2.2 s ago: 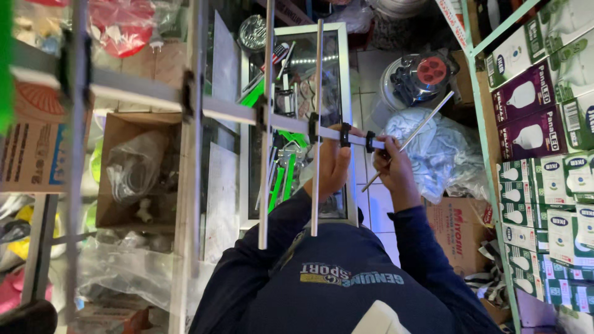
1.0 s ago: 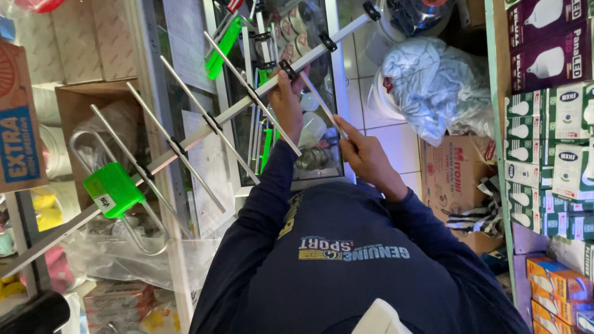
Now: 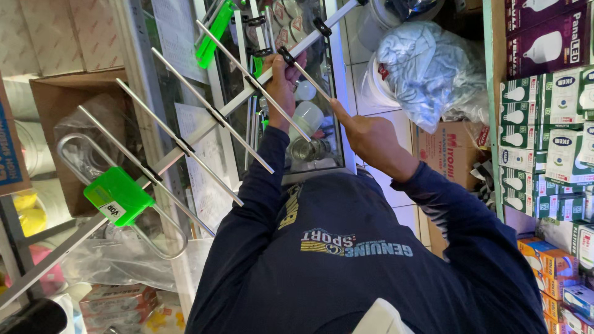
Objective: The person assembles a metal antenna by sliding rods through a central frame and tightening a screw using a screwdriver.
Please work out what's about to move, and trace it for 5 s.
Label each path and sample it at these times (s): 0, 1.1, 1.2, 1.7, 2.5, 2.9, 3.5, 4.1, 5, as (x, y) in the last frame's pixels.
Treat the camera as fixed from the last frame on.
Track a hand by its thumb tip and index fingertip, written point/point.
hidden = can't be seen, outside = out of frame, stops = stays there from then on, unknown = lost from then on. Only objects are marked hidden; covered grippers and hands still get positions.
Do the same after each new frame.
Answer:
left hand: (277, 59)/(284, 58) (277, 58)/(286, 54) (279, 63)/(284, 58) (356, 196)/(345, 185) (281, 57)/(268, 56) (288, 58)/(277, 58) (289, 59)/(276, 59) (292, 62)/(279, 63) (286, 62)/(274, 66)
right hand: (349, 128)/(335, 100) (331, 116)/(325, 89) (331, 116)/(326, 90) (332, 112)/(325, 98) (330, 109)/(327, 95) (334, 111)/(330, 94) (331, 111)/(329, 93) (331, 115)/(325, 101) (345, 132)/(341, 107)

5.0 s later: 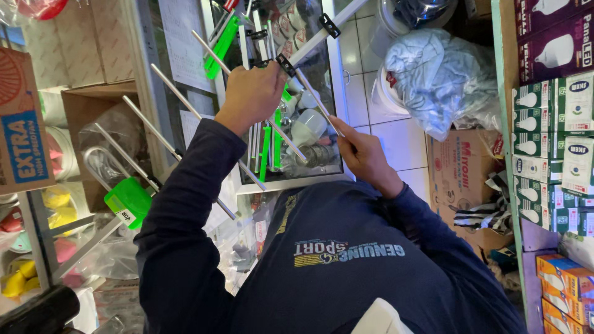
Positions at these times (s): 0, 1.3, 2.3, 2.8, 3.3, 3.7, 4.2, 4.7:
thin aluminium rod: (331, 121) (333, 116) (329, 114) (337, 118) (331, 112) (333, 111) (325, 108) (309, 81)
left hand: (283, 74)/(272, 78) (288, 75)/(279, 75) (288, 77)/(278, 78) (287, 76)/(276, 79) (285, 74)/(275, 77) (289, 72)/(279, 73) (282, 72)/(269, 73) (297, 82)/(286, 80)
right hand: (340, 139)/(336, 115) (343, 138)/(336, 112) (343, 142)/(335, 114) (346, 133)/(333, 111) (345, 139)/(342, 111) (351, 141)/(338, 133) (352, 149)/(348, 132) (352, 136)/(339, 143)

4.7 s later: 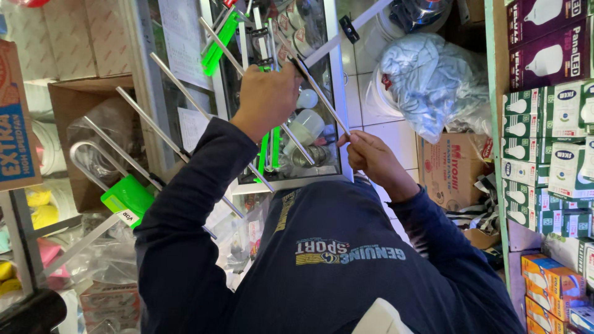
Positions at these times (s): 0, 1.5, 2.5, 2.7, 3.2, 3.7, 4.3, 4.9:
thin aluminium rod: (311, 82) (294, 67) (293, 63) (294, 63) (292, 62) (291, 61) (287, 59) (288, 58)
right hand: (352, 136)/(339, 144) (337, 129)/(328, 133) (333, 123)/(325, 128) (333, 123)/(324, 128) stops

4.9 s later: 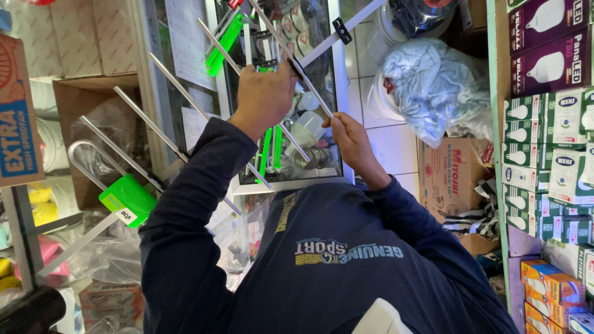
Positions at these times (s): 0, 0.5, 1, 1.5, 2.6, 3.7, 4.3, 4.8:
metal antenna frame with green box: (212, 122) (224, 130) (234, 116) (265, 8) outside outside outside outside
thin aluminium rod: (291, 58) (316, 75) (365, 95) (371, 40) (446, 107) (342, 66) (339, 50) (339, 53)
left hand: (295, 79)/(283, 78) (301, 92)/(306, 84) (343, 100)/(343, 99) (406, 104)/(410, 90) (352, 90)/(348, 86) (339, 22)/(364, 50) outside/(345, 55) outside/(350, 55)
right hand: (333, 120)/(324, 127) (386, 93)/(389, 59) (394, 91)/(391, 76) (396, 91)/(399, 80) (415, 102)/(412, 105) (337, 116)/(355, 88) (412, 102)/(430, 71) (435, 49)/(428, 42)

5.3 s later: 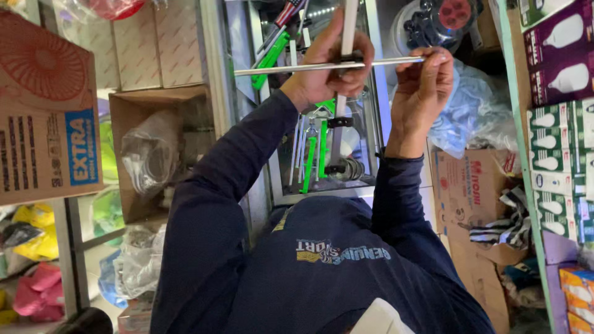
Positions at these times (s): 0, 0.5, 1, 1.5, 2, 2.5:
metal antenna frame with green box: (350, 23) (354, 18) (351, 13) outside outside outside
thin aluminium rod: (334, 66) (341, 66) (341, 67) (342, 70) (336, 61) (336, 54)
left hand: (333, 10)/(364, 68) (338, 13)/(370, 66) (336, 16)/(365, 69) (334, 18)/(361, 72) (319, 6)/(348, 59) outside/(343, 54)
right hand: (442, 57)/(430, 55) (450, 57)/(437, 56) (448, 59)/(436, 59) (434, 62)/(429, 64) (457, 69)/(442, 48) (465, 73)/(467, 21)

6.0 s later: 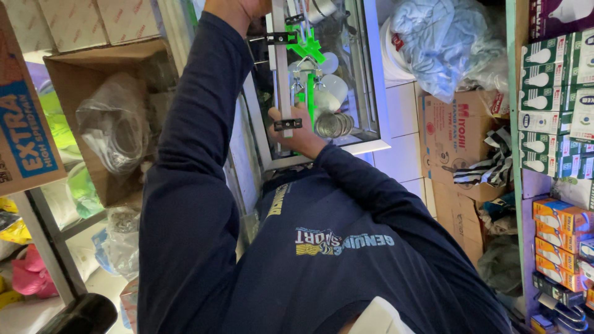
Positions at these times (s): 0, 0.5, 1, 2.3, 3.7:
metal antenna frame with green box: hidden hidden (287, 16) outside outside
thin aluminium rod: hidden hidden hidden outside (334, 9)
thin aluminium rod: (290, 107) (296, 142) (331, 127) (378, 129) (347, 97)
right hand: (274, 125)/(275, 120) (294, 148)/(297, 143) (351, 168)/(352, 164) (377, 177)/(383, 152) (340, 99)/(346, 83)

